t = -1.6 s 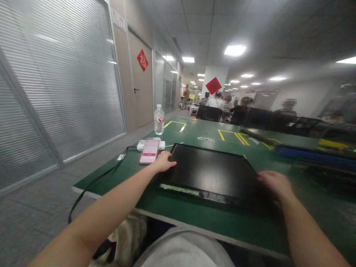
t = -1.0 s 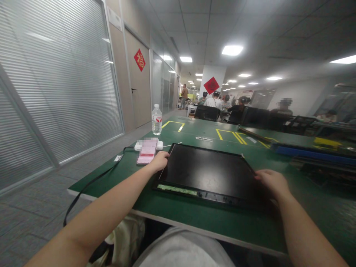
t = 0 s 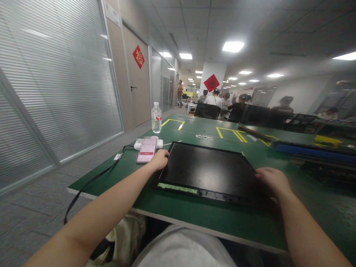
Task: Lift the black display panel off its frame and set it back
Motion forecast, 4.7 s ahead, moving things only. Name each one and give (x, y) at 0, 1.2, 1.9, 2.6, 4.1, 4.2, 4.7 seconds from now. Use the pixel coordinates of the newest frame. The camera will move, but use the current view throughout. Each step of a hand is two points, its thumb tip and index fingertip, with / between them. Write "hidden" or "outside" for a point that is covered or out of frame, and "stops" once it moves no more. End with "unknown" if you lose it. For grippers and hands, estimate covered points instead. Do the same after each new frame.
left hand: (166, 161)/(173, 159) (166, 159)/(171, 159) (174, 180)/(182, 163) (171, 185)/(187, 167) (166, 159)/(172, 158) stops
right hand: (258, 171)/(256, 173) (259, 172)/(256, 172) (249, 175)/(242, 170) (249, 174)/(242, 172) (260, 179)/(252, 176) unknown

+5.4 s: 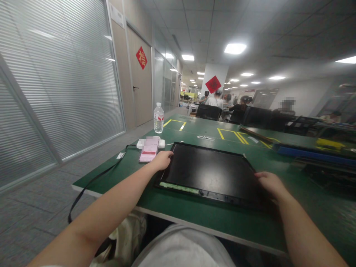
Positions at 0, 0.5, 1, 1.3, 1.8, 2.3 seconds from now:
left hand: (168, 158)/(174, 155) (173, 154)/(175, 145) (175, 152)/(173, 145) (178, 151)/(177, 145) (177, 154)/(178, 150) (180, 154)/(178, 152)

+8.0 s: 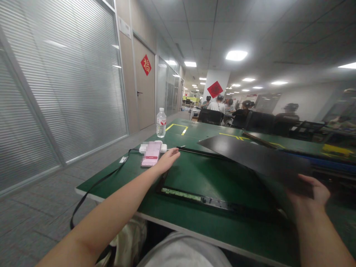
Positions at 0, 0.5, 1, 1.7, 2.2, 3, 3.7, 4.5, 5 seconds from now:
black display panel: hidden (231, 163) (212, 160) (209, 164) (212, 170) stops
left hand: (180, 153)/(180, 150) (175, 148)/(181, 148) (171, 147)/(175, 141) (171, 152)/(173, 146) (182, 158)/(174, 153) (182, 162)/(175, 156) (183, 163)/(177, 158) stops

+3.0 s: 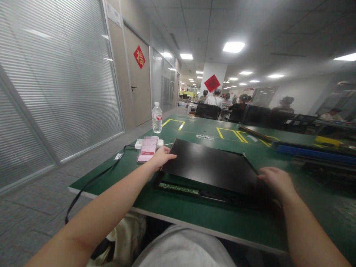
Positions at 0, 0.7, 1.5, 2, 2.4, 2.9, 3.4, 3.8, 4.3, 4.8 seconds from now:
left hand: (179, 157)/(171, 151) (180, 158)/(173, 153) (180, 158)/(175, 152) (180, 158)/(174, 151) (176, 153)/(174, 149) (173, 156)/(172, 154) (171, 158)/(171, 159) (167, 160)/(173, 161) (166, 159)/(174, 160) (170, 159)/(173, 161)

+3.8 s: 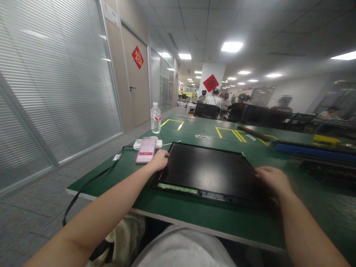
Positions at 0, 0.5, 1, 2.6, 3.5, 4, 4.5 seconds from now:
left hand: (166, 160)/(172, 161) (165, 160)/(173, 160) (169, 159)/(172, 161) (176, 183)/(183, 165) (171, 184)/(185, 168) (176, 172)/(181, 162) (168, 160)/(171, 159)

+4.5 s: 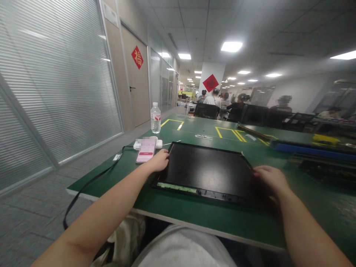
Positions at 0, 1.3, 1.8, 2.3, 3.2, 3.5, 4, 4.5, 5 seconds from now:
left hand: (168, 159)/(171, 159) (164, 161)/(170, 161) (164, 161)/(170, 159) (165, 161)/(173, 155) (171, 154)/(172, 148) (175, 153)/(171, 147) (176, 158)/(176, 151) stops
right hand: (258, 171)/(254, 171) (256, 179)/(251, 175) (254, 178)/(250, 174) (256, 178)/(250, 174) (257, 178)/(251, 174) (255, 178)/(251, 174) stops

